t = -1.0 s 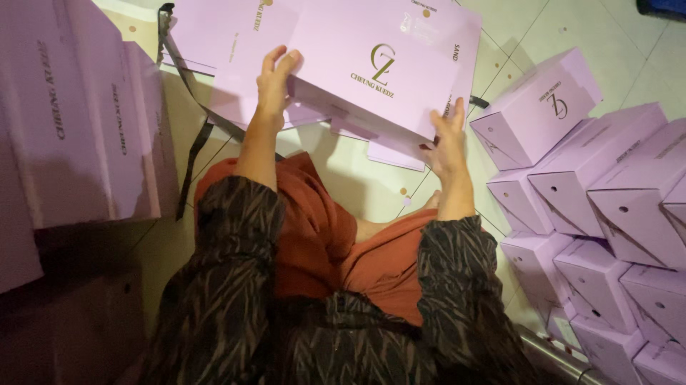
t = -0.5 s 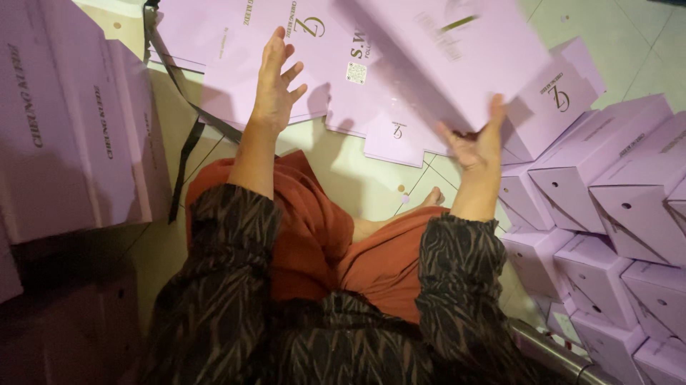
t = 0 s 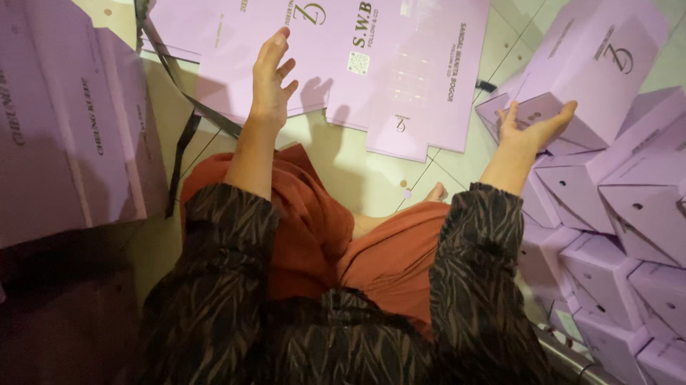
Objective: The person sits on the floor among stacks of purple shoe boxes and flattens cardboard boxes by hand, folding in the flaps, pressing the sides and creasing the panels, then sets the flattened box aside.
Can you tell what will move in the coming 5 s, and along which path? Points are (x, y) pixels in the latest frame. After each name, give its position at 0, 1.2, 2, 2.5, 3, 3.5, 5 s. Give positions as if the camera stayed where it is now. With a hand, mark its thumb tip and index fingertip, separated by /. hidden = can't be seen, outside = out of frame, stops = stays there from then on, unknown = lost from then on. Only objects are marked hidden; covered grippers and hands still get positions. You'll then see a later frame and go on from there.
flat purple box blank with brown back: (348, 53) (348, 53) (334, 53) (313, 43) (296, 31) (294, 26) (514, 21)
left hand: (279, 42)/(283, 29) (300, 53)/(305, 41) (326, 74)/(329, 64) (332, 81)/(330, 82) (337, 84)/(339, 91) (352, 95)/(355, 101) (324, 78)/(282, 57)
right hand: (576, 103)/(564, 115) (411, 120)/(442, 93) (384, 149)/(391, 117) (391, 124)/(396, 121) (355, 135)/(365, 128) (383, 145)/(397, 94) outside

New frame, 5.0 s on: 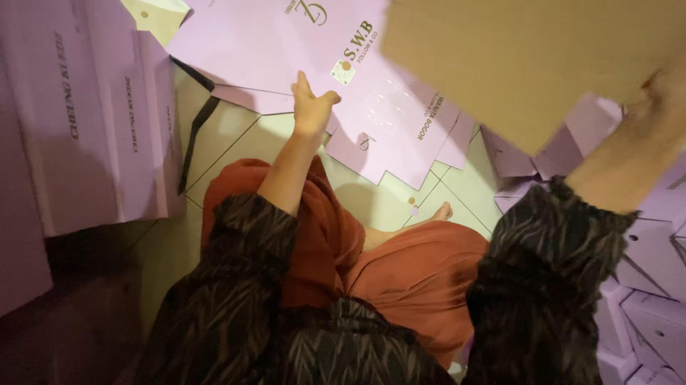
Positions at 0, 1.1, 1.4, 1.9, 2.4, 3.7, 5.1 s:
flat purple box blank with brown back: (525, 59) (347, 51) (345, 49) (341, 63) (352, 68) (382, 51) (389, 51)
flat purple printed box blank: (338, 70) (367, 125) stops
left hand: (336, 94)/(297, 71) (367, 119)/(361, 109) (314, 98)/(316, 98) (283, 112)/(287, 107) (296, 111)/(298, 117) (346, 97)/(346, 83) (307, 69)/(308, 76)
right hand: (684, 13)/(673, 3) (396, 110)/(391, 117) (386, 126)/(397, 105) (368, 126)/(360, 100) (362, 136)/(354, 101) (398, 109)/(394, 95) (384, 138)/(387, 90)

